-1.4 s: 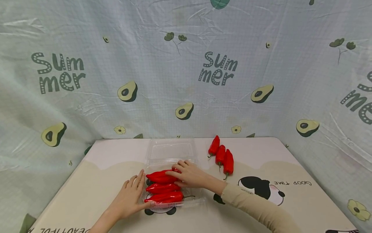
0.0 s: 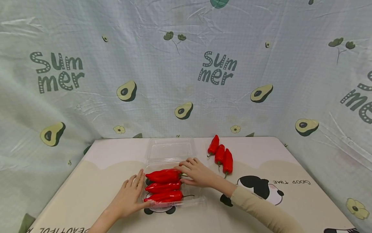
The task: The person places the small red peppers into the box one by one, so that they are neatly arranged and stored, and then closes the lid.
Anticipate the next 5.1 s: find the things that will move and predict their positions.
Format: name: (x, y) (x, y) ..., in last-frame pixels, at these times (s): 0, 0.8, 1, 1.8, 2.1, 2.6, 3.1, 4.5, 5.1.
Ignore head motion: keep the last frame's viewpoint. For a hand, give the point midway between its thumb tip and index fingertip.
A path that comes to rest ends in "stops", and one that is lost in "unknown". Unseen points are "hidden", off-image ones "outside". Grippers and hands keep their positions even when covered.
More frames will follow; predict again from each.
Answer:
right hand: (175, 175) (190, 171) (194, 170) (208, 164) (212, 162) (219, 158) (221, 158) (225, 163) (226, 162)

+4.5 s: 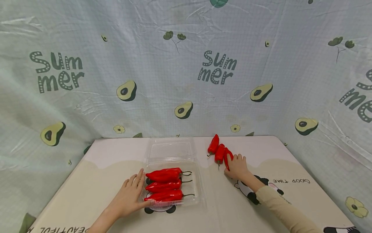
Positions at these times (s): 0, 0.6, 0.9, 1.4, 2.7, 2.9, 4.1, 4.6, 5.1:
red chili pepper: (228, 159) (229, 158) (230, 156) (231, 154) (224, 152) (223, 153) (206, 162) (197, 167) (189, 173)
right hand: (225, 162) (226, 161) (227, 161) (228, 157) (226, 156) (223, 157) (210, 165) (204, 169) (195, 175)

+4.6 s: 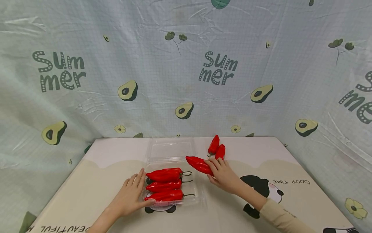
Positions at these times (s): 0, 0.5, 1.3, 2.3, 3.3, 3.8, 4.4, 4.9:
red chili pepper: (199, 166) (192, 172) (183, 179) (170, 185) (163, 187) stops
right hand: (204, 169) (196, 175) (186, 180) (175, 187) (166, 188) (166, 189) (172, 188) (172, 188)

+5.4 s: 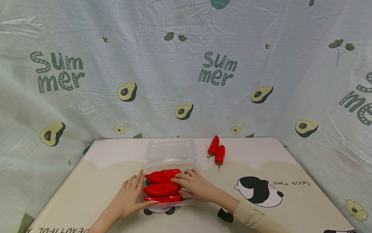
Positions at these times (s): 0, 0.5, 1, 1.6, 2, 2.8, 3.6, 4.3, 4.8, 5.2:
right hand: (173, 187) (189, 172) (206, 158) (214, 151) (213, 154) (217, 155) (220, 156) (224, 157) stops

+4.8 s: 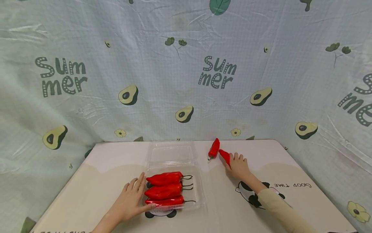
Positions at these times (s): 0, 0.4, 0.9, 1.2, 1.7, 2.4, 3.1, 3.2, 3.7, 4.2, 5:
red chili pepper: (226, 158) (224, 160) (220, 162) (217, 163) (211, 165) (199, 168) (183, 168) (181, 169) (173, 171) (167, 172) (165, 173)
right hand: (226, 160) (225, 161) (222, 163) (218, 165) (211, 167) (200, 170) (185, 170) (183, 170) (176, 171) (171, 172) (169, 171)

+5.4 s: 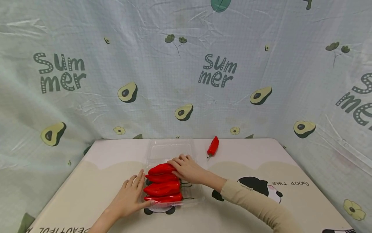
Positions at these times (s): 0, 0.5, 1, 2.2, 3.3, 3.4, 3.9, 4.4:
right hand: (168, 168) (167, 167) (166, 168) (170, 169) (179, 166) (182, 164) (196, 156) (207, 150)

